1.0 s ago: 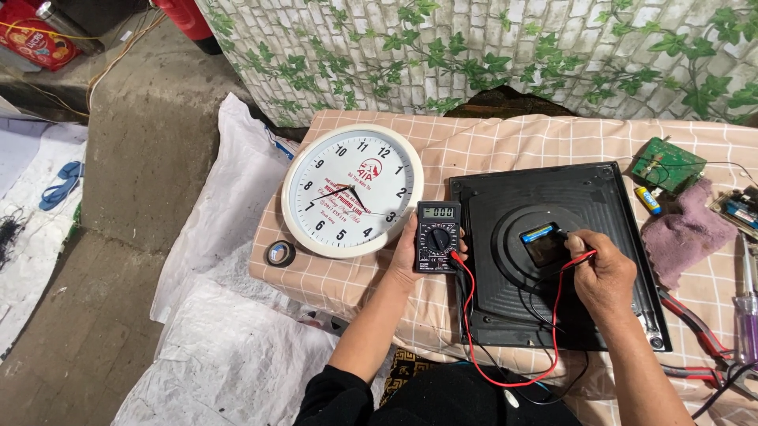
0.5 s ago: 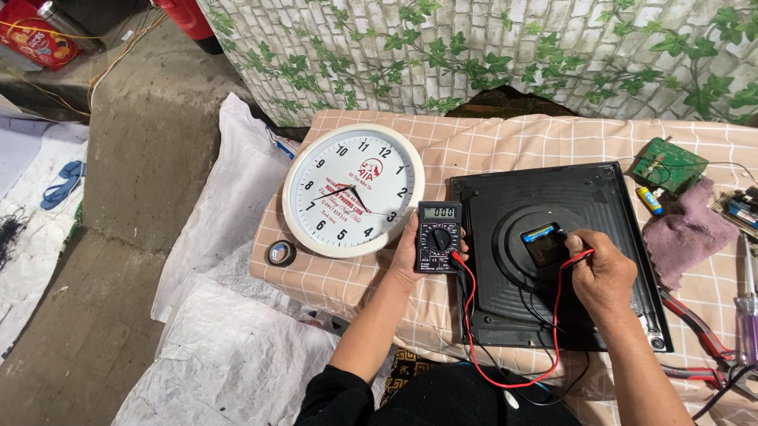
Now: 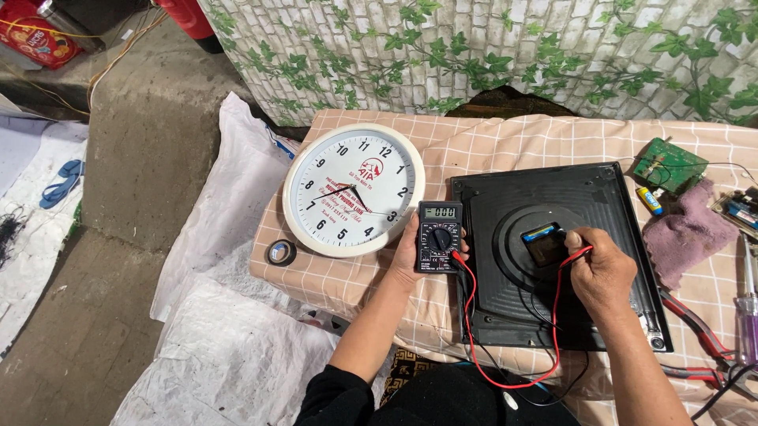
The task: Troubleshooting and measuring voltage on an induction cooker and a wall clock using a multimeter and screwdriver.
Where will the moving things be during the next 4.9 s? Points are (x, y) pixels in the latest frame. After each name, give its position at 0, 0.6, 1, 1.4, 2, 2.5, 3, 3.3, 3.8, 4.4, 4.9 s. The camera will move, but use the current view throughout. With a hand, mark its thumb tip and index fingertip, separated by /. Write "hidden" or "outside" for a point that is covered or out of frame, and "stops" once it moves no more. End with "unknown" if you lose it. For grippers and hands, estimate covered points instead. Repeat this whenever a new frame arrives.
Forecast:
red and black test probes: (577, 252) (575, 253) (575, 253) (576, 252) (575, 239) (576, 236) (577, 236) (577, 236) (577, 238) (587, 252) (582, 273)
right hand: (576, 238)/(572, 237) (573, 238)/(573, 237) (574, 239)/(571, 239) (574, 238)/(572, 238) (568, 224)/(569, 236) (570, 219)/(572, 237) (572, 219)/(574, 234) (574, 220)/(576, 236) (573, 221)/(576, 237) (589, 233)/(580, 242) (576, 262)/(562, 263)

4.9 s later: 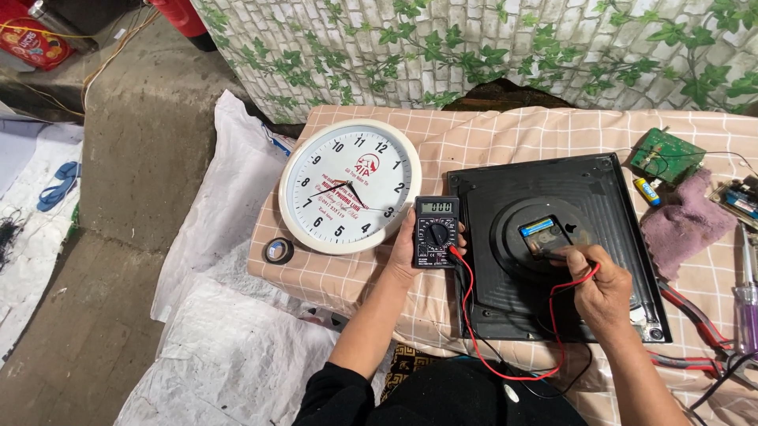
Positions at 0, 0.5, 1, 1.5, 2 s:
red and black test probes: (579, 266) (556, 264) stops
right hand: (572, 254)/(559, 256) (548, 252)/(547, 262) (549, 253)/(546, 260) (548, 253)/(545, 261) (543, 251)/(543, 255)

